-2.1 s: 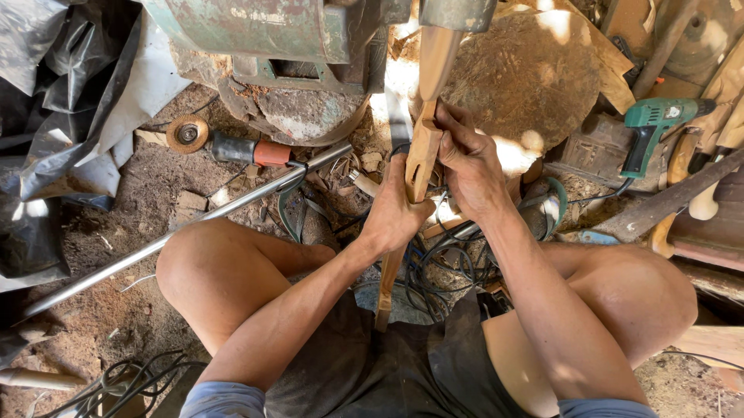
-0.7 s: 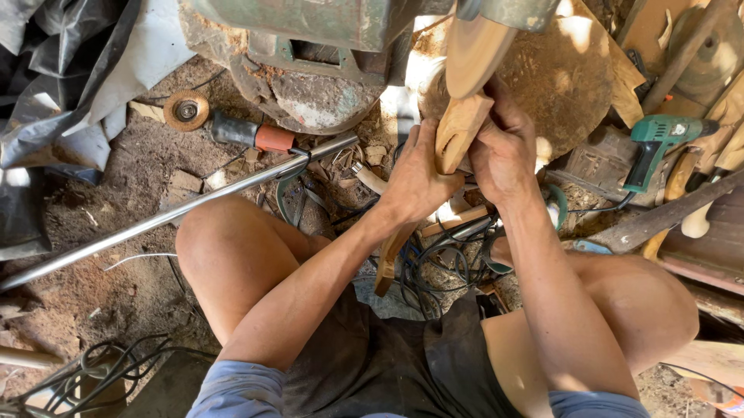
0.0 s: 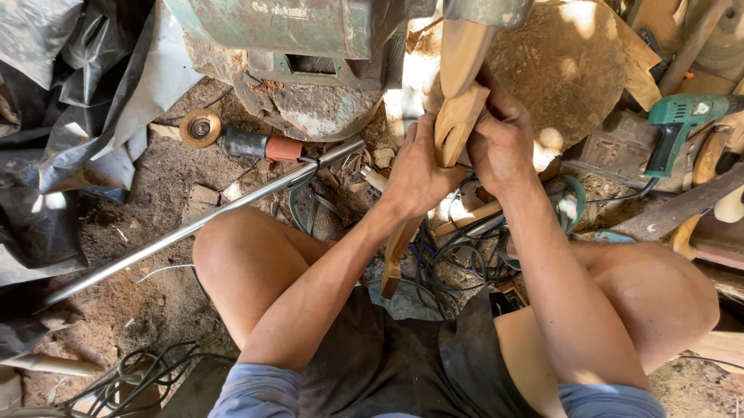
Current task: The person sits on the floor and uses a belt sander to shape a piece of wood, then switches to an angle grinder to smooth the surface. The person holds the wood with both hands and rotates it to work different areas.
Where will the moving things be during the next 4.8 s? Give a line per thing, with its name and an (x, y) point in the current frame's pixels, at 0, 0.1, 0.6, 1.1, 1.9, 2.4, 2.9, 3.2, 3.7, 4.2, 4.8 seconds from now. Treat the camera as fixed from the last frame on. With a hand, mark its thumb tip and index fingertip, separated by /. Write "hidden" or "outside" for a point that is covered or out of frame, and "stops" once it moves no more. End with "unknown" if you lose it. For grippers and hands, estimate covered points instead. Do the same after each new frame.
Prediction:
long carved wooden piece with a slot: (450, 142) (453, 142) (441, 154) (438, 158) (437, 161) (433, 167) (460, 158) (453, 142) (442, 152) (434, 160) (428, 167)
left hand: (456, 176)/(437, 122) (460, 175)/(435, 115) (447, 186)/(431, 140) (446, 190)/(431, 143) (444, 194)/(429, 147) (440, 199)/(425, 153) (448, 197)/(432, 143) (455, 181)/(434, 122) (446, 190)/(432, 144) (438, 195)/(424, 146) (437, 202)/(420, 155)
right hand: (472, 106)/(474, 61) (471, 106)/(472, 64) (458, 118)/(459, 81) (457, 123)/(457, 95) (457, 126)/(457, 102) (451, 137)/(451, 110) (489, 136)/(493, 96) (472, 109)/(478, 61) (460, 119)/(461, 87) (450, 127)/(448, 107) (445, 140)/(446, 116)

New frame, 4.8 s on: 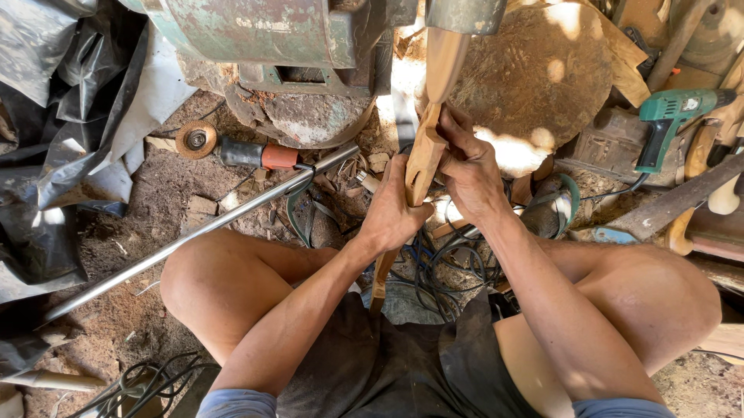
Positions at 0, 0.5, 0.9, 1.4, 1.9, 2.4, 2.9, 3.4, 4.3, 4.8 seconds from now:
long carved wooden piece with a slot: (420, 174) (441, 180) (456, 143) (445, 148) (439, 158) (433, 166) (428, 174) (457, 159) (444, 141) (450, 127)
left hand: (429, 209)/(411, 162) (427, 217)/(418, 167) (451, 184)/(436, 133) (448, 188)/(427, 132) (445, 195)/(422, 140) (439, 201)/(421, 152) (432, 210)/(414, 161) (450, 206)/(439, 154) (450, 175)/(430, 115) (459, 166)/(434, 110)
right hand: (435, 146)/(435, 122) (465, 160)/(472, 125) (477, 116)/(479, 70) (460, 118)/(469, 77) (453, 126)/(461, 90) (451, 132)/(453, 112) (444, 142)/(445, 116) (474, 144)/(483, 108) (463, 102)/(465, 65) (466, 95)/(466, 53)

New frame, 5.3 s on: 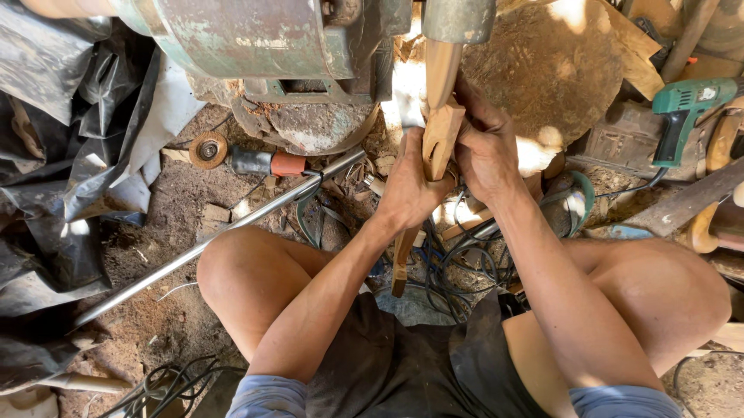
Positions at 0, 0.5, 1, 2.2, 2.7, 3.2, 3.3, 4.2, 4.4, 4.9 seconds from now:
long carved wooden piece with a slot: (438, 151) (436, 157) (434, 162) (431, 186) (468, 169) (460, 162) (458, 159) (446, 126) (446, 122) (442, 137)
left hand: (447, 181)/(426, 134) (450, 189)/(431, 146) (448, 191)/(430, 148) (439, 219)/(426, 182) (463, 204)/(436, 148) (481, 204)/(444, 134) (476, 194)/(439, 132) (474, 149)/(440, 105) (473, 146)/(435, 97) (466, 170)/(428, 119)
right hand: (455, 114)/(453, 78) (448, 122)/(446, 91) (446, 126)/(441, 103) (446, 161)/(444, 139) (508, 152)/(492, 122) (476, 148)/(473, 97) (472, 140)/(465, 97) (469, 62)/(446, 54) (468, 57)/(445, 56) (461, 83)/(440, 75)

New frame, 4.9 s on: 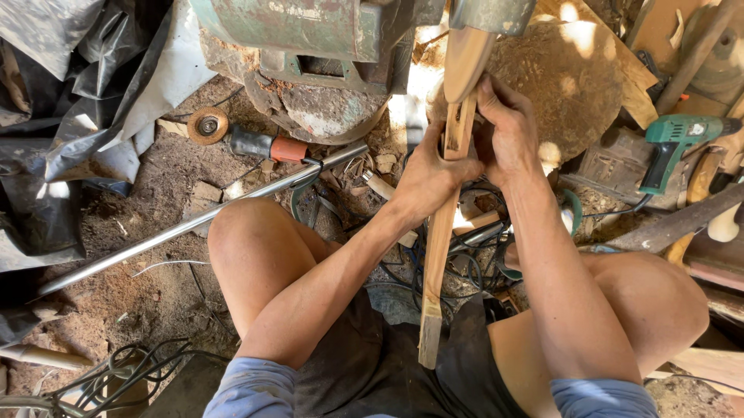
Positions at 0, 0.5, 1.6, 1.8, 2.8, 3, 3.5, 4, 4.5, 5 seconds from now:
long carved wooden piece with a slot: (457, 137) (479, 141) (454, 152) (451, 158) (459, 148) (454, 150) (448, 153) (443, 155) (462, 156) (443, 149)
left hand: (478, 172)/(444, 118) (491, 200)/(451, 156) (470, 192)/(432, 143) (465, 206)/(434, 154) (465, 189)/(433, 127) (467, 189)/(435, 133) (460, 189)/(430, 132) (450, 196)/(430, 147) (444, 201)/(435, 128) (444, 191)/(422, 122)
right hand: (484, 85)/(462, 76) (535, 82)/(489, 75) (480, 107)/(469, 76) (476, 120)/(465, 91) (502, 112)/(489, 74) (491, 105)/(485, 68) (477, 108)/(468, 86) (467, 118)/(466, 90) (492, 173)/(496, 95) (470, 119)/(467, 75)

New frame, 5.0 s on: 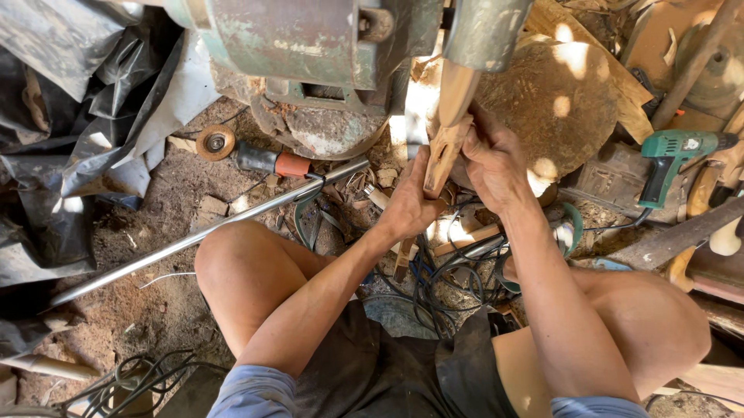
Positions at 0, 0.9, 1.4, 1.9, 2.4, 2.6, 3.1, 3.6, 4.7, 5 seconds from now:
long carved wooden piece with a slot: (441, 165) (438, 169) (438, 172) (446, 165) (450, 152) (453, 147) (453, 157) (442, 165) (457, 166) (439, 166)
left hand: (443, 205)/(421, 139) (440, 208)/(424, 145) (440, 211)/(424, 147) (448, 210)/(426, 150) (454, 195)/(428, 136) (457, 190)/(432, 135) (463, 198)/(428, 145) (448, 215)/(422, 157) (428, 215)/(424, 150) (429, 210)/(419, 144)
right hand: (465, 136)/(462, 95) (464, 134)/(462, 94) (462, 130)/(458, 96) (470, 115)/(461, 90) (479, 97)/(464, 85) (482, 93)/(466, 83) (482, 94)/(459, 93) (468, 116)/(456, 105) (496, 166)/(484, 114) (470, 143)/(470, 101)

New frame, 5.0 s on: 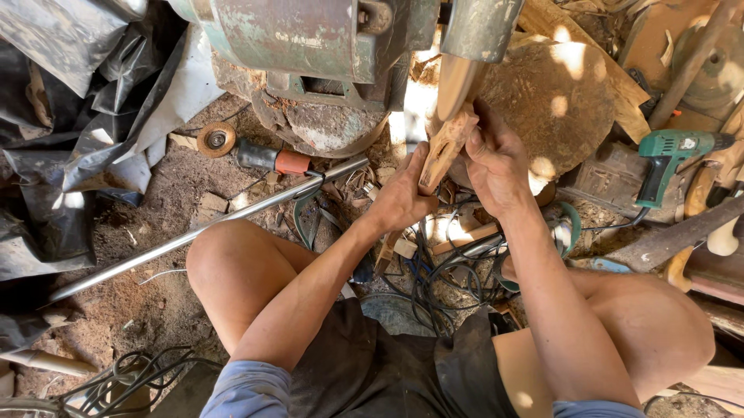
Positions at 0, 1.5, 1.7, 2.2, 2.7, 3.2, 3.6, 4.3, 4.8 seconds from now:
long carved wooden piece with a slot: (439, 160) (431, 163) (431, 163) (438, 165) (465, 159) (458, 155) (444, 156) (441, 169) (447, 154)
left hand: (428, 205)/(419, 139) (432, 202)/(419, 137) (425, 203)/(418, 144) (436, 205)/(422, 146) (452, 204)/(423, 143) (455, 201)/(427, 149) (450, 189)/(430, 146) (443, 216)/(422, 170) (451, 197)/(430, 144)
right hand: (471, 135)/(471, 95) (453, 130)/(455, 91) (453, 127)/(457, 91) (462, 138)/(461, 98) (514, 138)/(484, 113) (496, 124)/(481, 93) (471, 120)/(470, 84) (465, 147)/(458, 117) (479, 128)/(477, 92)

